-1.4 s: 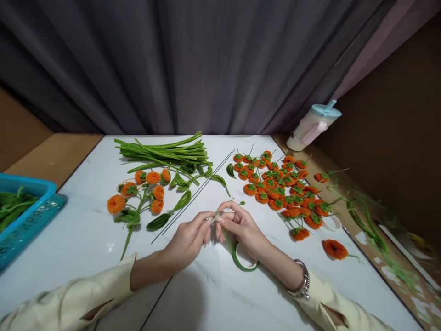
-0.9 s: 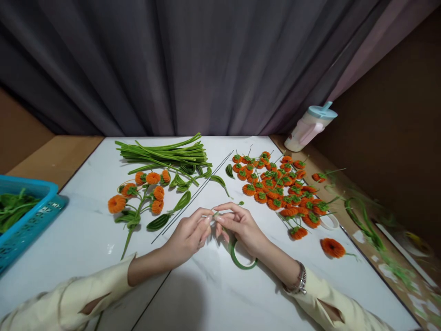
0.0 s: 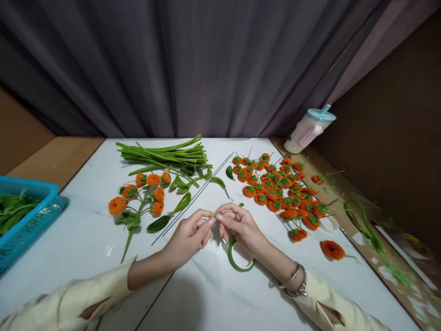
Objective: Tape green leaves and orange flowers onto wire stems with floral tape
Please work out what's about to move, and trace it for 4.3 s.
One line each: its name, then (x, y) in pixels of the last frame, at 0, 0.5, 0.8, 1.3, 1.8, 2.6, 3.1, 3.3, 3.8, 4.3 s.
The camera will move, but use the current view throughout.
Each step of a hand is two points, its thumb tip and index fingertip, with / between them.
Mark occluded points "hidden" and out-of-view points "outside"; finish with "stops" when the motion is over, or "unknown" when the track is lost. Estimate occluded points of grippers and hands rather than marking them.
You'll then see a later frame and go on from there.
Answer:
left hand: (215, 220)/(215, 223) (214, 219)/(214, 213) (211, 219)/(214, 211) (210, 222)/(212, 221) (210, 224)/(215, 213) (207, 223)/(215, 214) stops

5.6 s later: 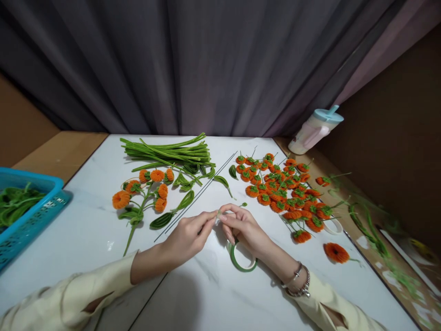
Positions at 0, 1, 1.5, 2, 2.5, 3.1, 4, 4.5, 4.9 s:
thin wire stem with green bud: (213, 223) (213, 223) (213, 225) (215, 227) (215, 227) (215, 228) (213, 232) stops
left hand: (212, 220)/(220, 217) (217, 220)/(218, 226) (218, 217)/(217, 227) (224, 215)/(216, 229) (226, 216)/(216, 229) (228, 218)/(216, 226) (227, 221)/(219, 233) stops
right hand: (219, 215)/(220, 215) (222, 216)/(223, 213) (221, 219)/(220, 213) (225, 220)/(225, 216) (224, 221)/(218, 219) (224, 219)/(221, 225) (227, 221)/(220, 222) (226, 224)/(223, 228) (227, 225)/(223, 231)

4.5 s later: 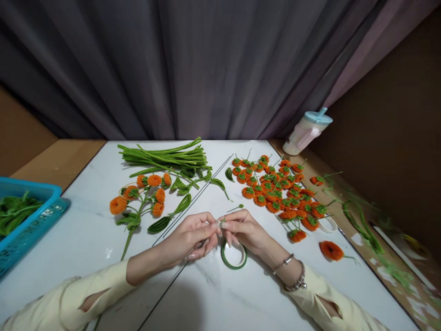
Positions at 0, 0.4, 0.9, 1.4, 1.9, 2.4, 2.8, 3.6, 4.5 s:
thin wire stem with green bud: (209, 235) (209, 236) (210, 239) (214, 231) (216, 231) (213, 230) (215, 231) (216, 230) (219, 233)
left hand: (222, 223)/(216, 234) (220, 224)/(216, 233) (227, 229)/(223, 231) (221, 227)/(219, 240) (224, 228)/(223, 243) (217, 230)/(212, 238) (221, 227)/(216, 238) (218, 240)/(218, 242) (224, 231)/(212, 238)
right hand: (221, 225)/(218, 230) (221, 226)/(218, 232) (229, 214)/(230, 223) (231, 210)/(226, 211) (232, 212)/(222, 210) (229, 213)/(220, 209) (228, 215)/(221, 215) (234, 204)/(234, 213) (238, 214)/(234, 210)

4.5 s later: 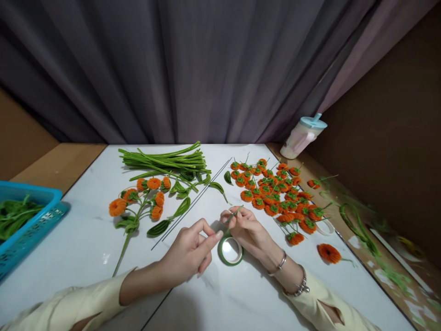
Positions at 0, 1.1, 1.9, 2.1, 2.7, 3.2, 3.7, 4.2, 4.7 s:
thin wire stem with green bud: (217, 235) (216, 236) (217, 237) (216, 237) (215, 235) (216, 232) (217, 233) (216, 237) (203, 217)
left hand: (222, 233)/(210, 241) (219, 234)/(212, 245) (225, 233)/(211, 239) (221, 232)/(210, 241) (220, 230)/(210, 240) (213, 236)/(211, 246) (220, 235)/(216, 248) (224, 237)/(220, 254) (208, 213)/(210, 216)
right hand: (236, 216)/(232, 212) (234, 218)/(229, 215) (231, 216)/(227, 220) (228, 219)/(224, 220) (225, 221)/(224, 225) (232, 208)/(233, 214) (232, 211)/(232, 214) (231, 213)/(232, 218) (205, 203)/(209, 210)

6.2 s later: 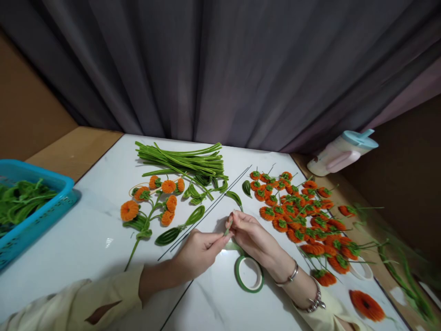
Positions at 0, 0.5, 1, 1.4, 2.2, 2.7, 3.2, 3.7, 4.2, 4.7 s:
thin wire stem with green bud: (221, 239) (225, 247) (227, 253) (223, 242) (224, 247) (224, 239) (221, 239) (225, 237) (227, 240) (225, 242)
left hand: (228, 236)/(212, 257) (229, 247)/(215, 267) (231, 257)/(226, 275) (226, 243)/(212, 262) (222, 249)/(214, 265) (225, 239)/(211, 255) (224, 237)/(211, 257) (225, 237)/(227, 254) (225, 241)/(230, 255) (226, 243)/(226, 261)
right hand: (232, 216)/(232, 224) (228, 224)/(235, 231) (224, 233)/(229, 237) (227, 214)/(226, 229) (229, 229)/(234, 243) (213, 206)/(226, 214) (165, 187)/(158, 185) (169, 170)/(156, 170) (171, 178)/(166, 177) (178, 177)/(170, 179)

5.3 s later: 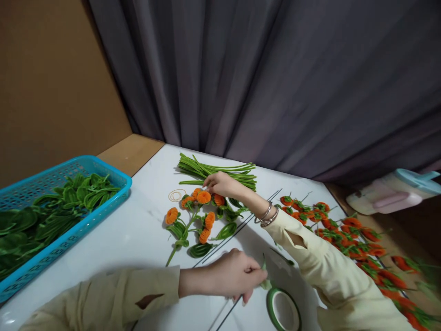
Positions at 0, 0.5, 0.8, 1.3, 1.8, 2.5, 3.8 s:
left hand: (261, 276)/(249, 293) (261, 275)/(247, 296) (260, 275)/(246, 292) (257, 275)/(245, 296) (258, 274)/(245, 297) (260, 274)/(246, 294) (270, 271)/(262, 281)
right hand: (210, 191)/(202, 189) (210, 186)/(203, 182) (219, 189)/(199, 182) (212, 192)/(199, 185) (212, 195)/(202, 186) (202, 197)/(192, 188) (271, 253)/(264, 259)

